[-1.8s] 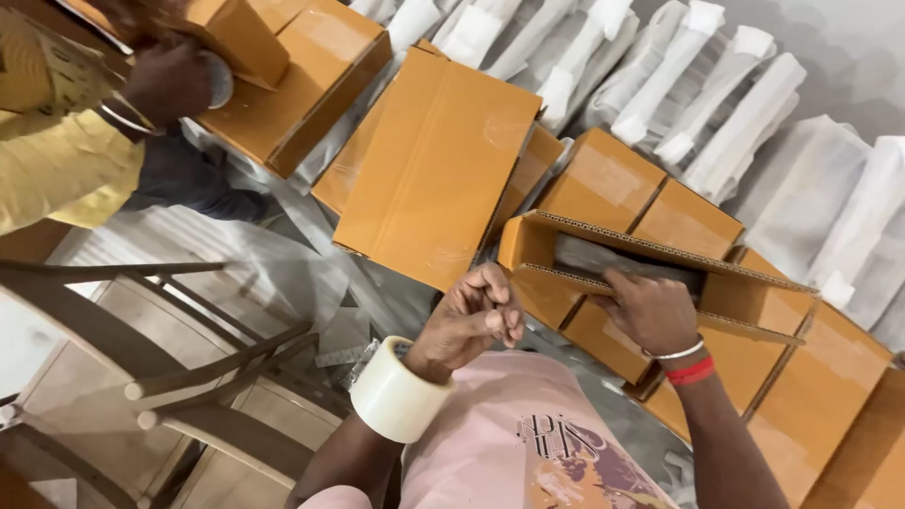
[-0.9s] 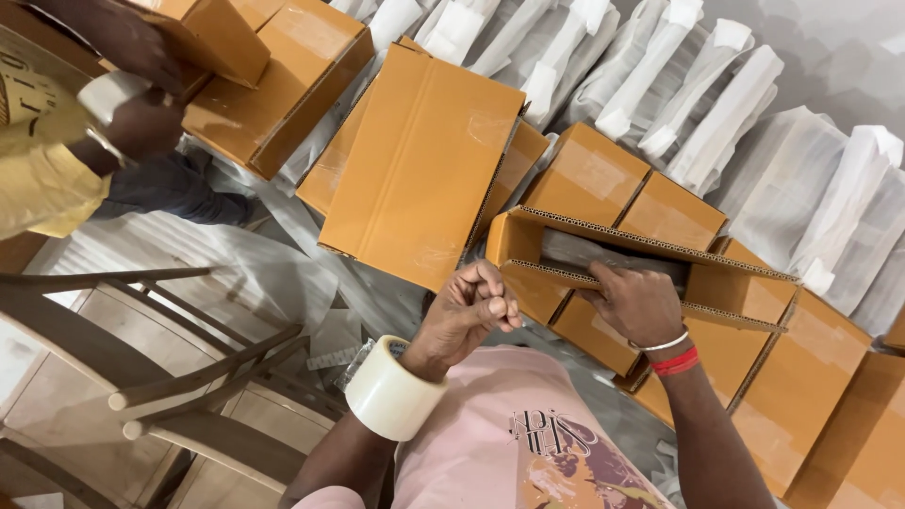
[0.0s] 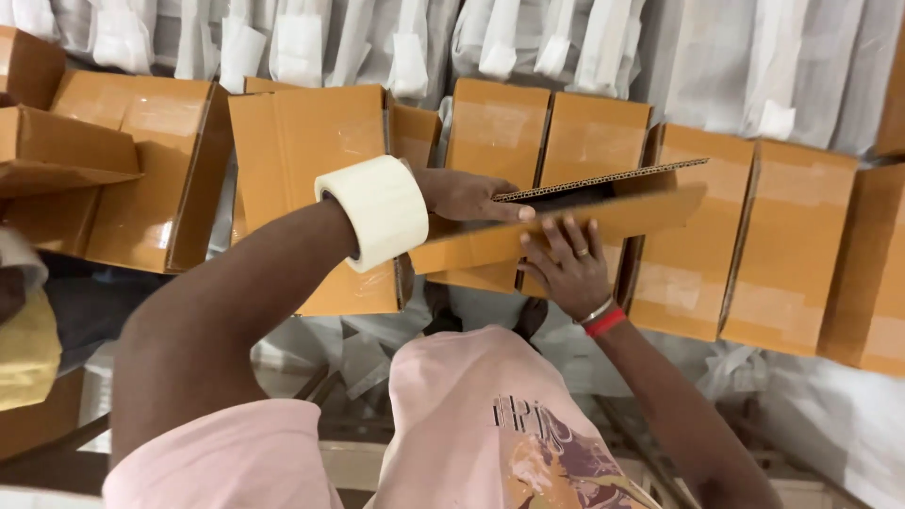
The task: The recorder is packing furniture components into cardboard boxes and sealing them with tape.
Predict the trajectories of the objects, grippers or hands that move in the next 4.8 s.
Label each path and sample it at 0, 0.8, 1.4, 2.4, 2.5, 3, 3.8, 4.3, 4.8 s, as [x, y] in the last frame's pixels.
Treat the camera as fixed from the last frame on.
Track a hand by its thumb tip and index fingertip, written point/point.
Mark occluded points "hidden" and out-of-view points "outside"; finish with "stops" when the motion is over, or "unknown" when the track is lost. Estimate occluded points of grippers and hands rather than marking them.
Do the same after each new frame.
narrow brown cardboard box: [566, 215] [531, 214] [543, 214] [529, 225] [528, 225] [529, 224] [529, 224] [534, 224] [526, 223]
roll of clear packing tape: [373, 212] [400, 301] [415, 288] [609, 156] [621, 153] [621, 174] [639, 235] [656, 239] [660, 231]
left hand: [528, 212]/[503, 188] [511, 300]/[510, 192] [536, 265]/[526, 172] [576, 184]/[595, 156] [565, 159]/[568, 159] [635, 116]/[624, 125] [601, 155]/[577, 127] [638, 160]/[628, 176] [586, 262]/[585, 163]
right hand: [523, 261]/[524, 234] [526, 264]/[529, 244] [668, 179]/[650, 163] [587, 202]/[648, 157] [594, 198]/[653, 161] [603, 211]/[645, 164] [656, 227]/[671, 196] [652, 242]/[673, 211] [680, 227]/[678, 206]

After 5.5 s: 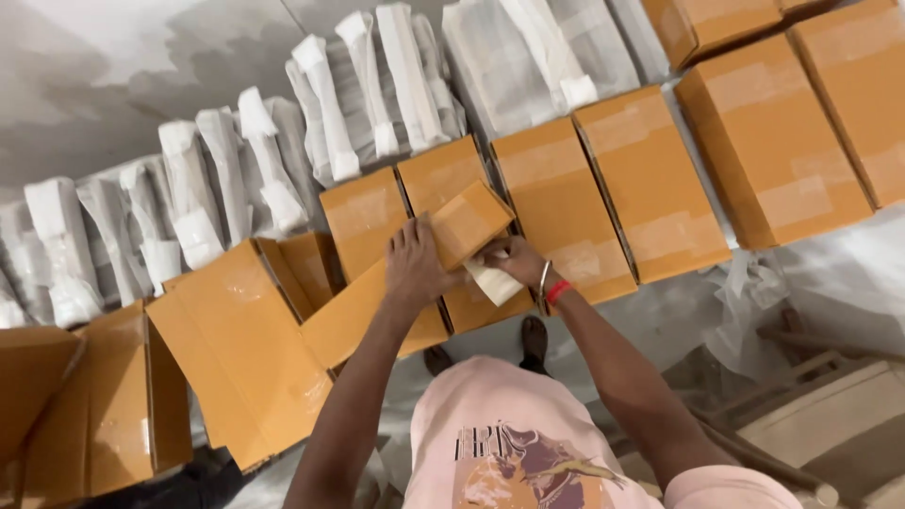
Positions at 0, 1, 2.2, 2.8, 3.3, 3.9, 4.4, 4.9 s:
narrow brown cardboard box: [403, 280] [398, 274] [407, 254] [398, 261] [385, 262] [394, 246] stops
roll of clear packing tape: [495, 277] [509, 317] [450, 272] [491, 333] [523, 344] [523, 341] [388, 339] [398, 326]
left hand: [467, 277]/[424, 211] [511, 273]/[512, 272] [441, 180]/[440, 190] [368, 206]/[369, 218] [306, 319]/[308, 318] [387, 322]/[337, 271] [377, 324]/[373, 318] [313, 256]/[312, 267]
right hand: [482, 257]/[480, 256] [505, 281]/[499, 286] [475, 255]/[467, 253] [488, 312]/[477, 306] [522, 323]/[512, 318] [526, 314]/[512, 315] [394, 355]/[375, 289] [368, 341]/[357, 315]

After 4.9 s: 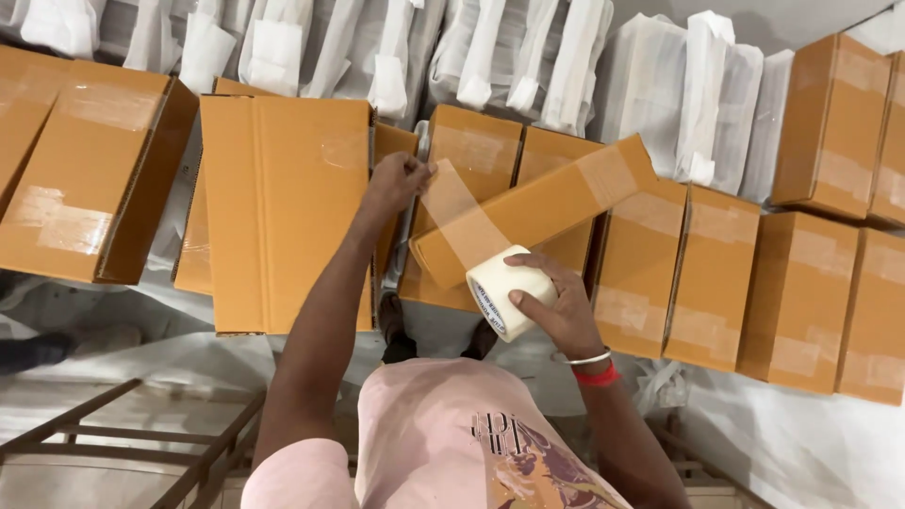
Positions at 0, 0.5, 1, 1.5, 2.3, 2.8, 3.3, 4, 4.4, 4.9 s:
narrow brown cardboard box: [532, 212] [529, 215] [532, 216] [535, 219] [539, 203] [543, 213] [543, 213] [543, 213] [539, 192] [538, 191]
roll of clear packing tape: [511, 291] [501, 276] [517, 282] [506, 284] [491, 285] [482, 294] [486, 340] [500, 344] [477, 267] [415, 324]
left hand: [435, 167]/[421, 176] [457, 210]/[437, 219] [461, 216]/[482, 224] [466, 297]/[440, 223] [466, 285]/[434, 219] [520, 315]/[510, 251] [494, 303]/[493, 304] [497, 278]/[527, 262] [498, 211]/[469, 189] [494, 203]/[468, 196]
right hand: [512, 298]/[509, 266] [504, 267]/[509, 242] [528, 272]/[542, 253] unknown

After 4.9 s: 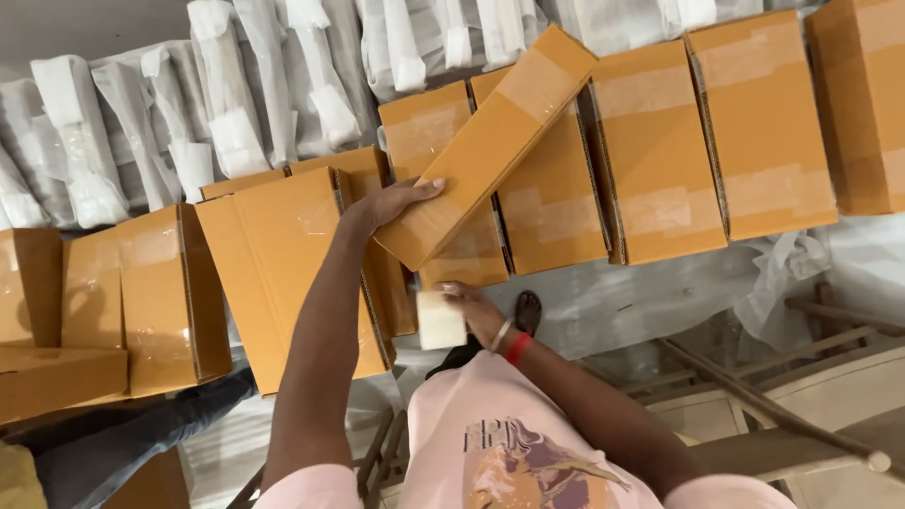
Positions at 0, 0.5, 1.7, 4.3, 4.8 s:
narrow brown cardboard box: [485, 150] [481, 164] [511, 187] outside outside
roll of clear packing tape: [441, 320] [507, 313] [406, 373] hidden hidden
white foam-wrapped furniture component: [689, 14] [689, 14] [689, 14] outside outside
left hand: [443, 185]/[432, 184] [513, 305]/[496, 281] [480, 278]/[473, 264] unknown
right hand: [444, 297]/[434, 290] [524, 303]/[512, 271] [517, 245]/[530, 235] outside outside

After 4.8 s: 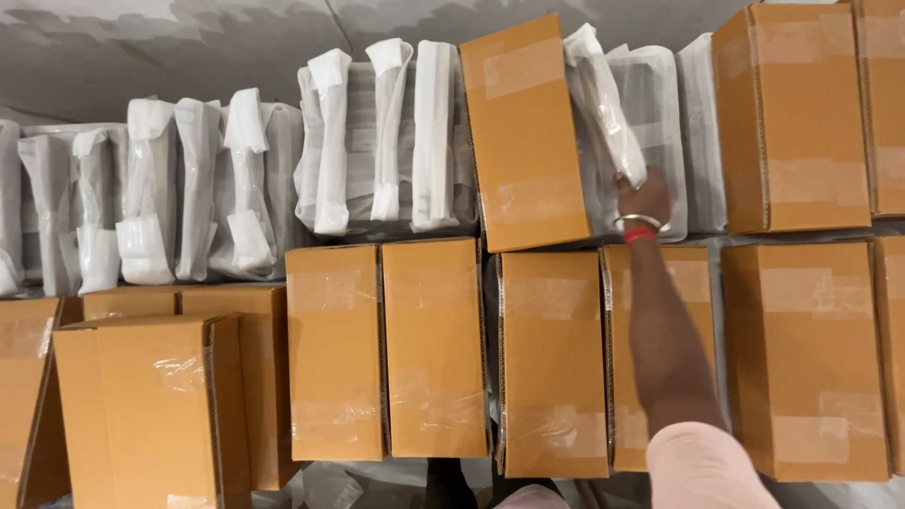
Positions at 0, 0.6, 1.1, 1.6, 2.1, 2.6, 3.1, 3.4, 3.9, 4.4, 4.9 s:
roll of clear packing tape: hidden hidden outside outside outside [241, 462] [337, 490] outside outside outside outside
narrow brown cardboard box: [149, 417] [149, 417] [149, 417] [163, 419] [184, 476] [346, 377] [412, 407] [392, 449] [349, 462] [331, 472] [331, 472]
white foam-wrapped furniture component: [605, 109] [561, 158] [514, 144] [463, 385] outside [509, 428] [434, 433] [390, 490] outside outside outside
right hand: [618, 176]/[645, 170] [625, 219]/[658, 189] [581, 130]/[573, 91] [511, 369]/[509, 336] [428, 488]/[427, 431] [559, 422]/[559, 374] [555, 376]/[543, 309] [510, 430]/[497, 355] outside outside outside

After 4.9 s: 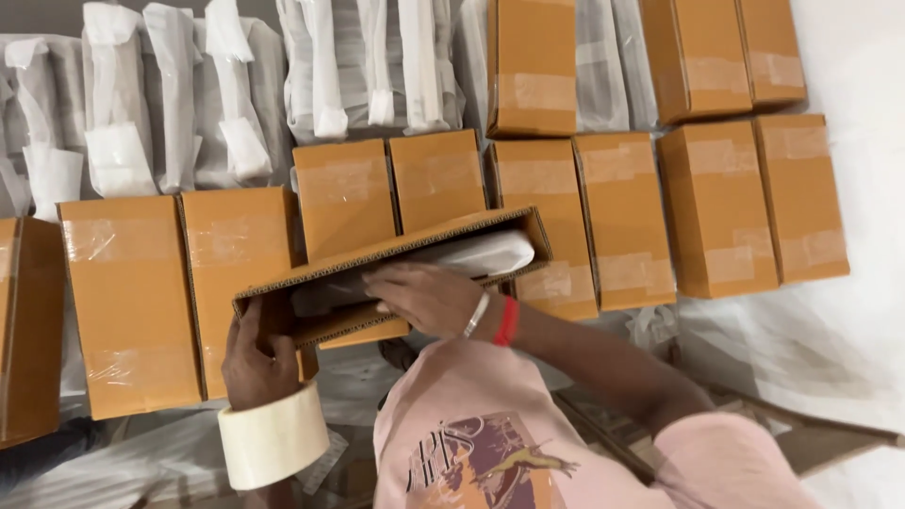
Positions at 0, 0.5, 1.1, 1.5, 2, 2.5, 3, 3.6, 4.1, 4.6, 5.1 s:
roll of clear packing tape: [274, 436] [282, 438] [295, 422] [292, 436] [308, 412] [302, 422] [214, 380] [186, 426] [271, 401] [239, 368] [266, 340]
narrow brown cardboard box: [392, 279] [403, 282] [422, 260] [415, 246] [405, 254] [402, 269] [421, 257] [429, 252] [443, 243] [433, 233] [370, 247]
white foam-wrapped furniture component: [417, 271] [390, 281] [399, 264] [400, 262] [389, 278] [402, 267] [414, 256] [423, 258] [351, 279] hidden hidden
left hand: [269, 334]/[254, 292] [273, 327]/[255, 294] [285, 313]/[258, 285] [288, 325]/[259, 315] [276, 315]/[235, 312] [281, 327]/[254, 309] [354, 338]/[310, 292] [271, 326]/[277, 304] [276, 310]/[260, 276] [289, 319]/[274, 257] [312, 299]/[291, 253]
right hand: [384, 310]/[373, 289] [479, 273]/[492, 270] [464, 258]/[484, 251] [462, 258]/[480, 240] [509, 237]/[540, 211] [517, 244]/[537, 219] [516, 243]/[537, 219] [507, 246]/[544, 217] [355, 290]/[360, 274] [302, 313]/[311, 286] [309, 278]/[299, 250]

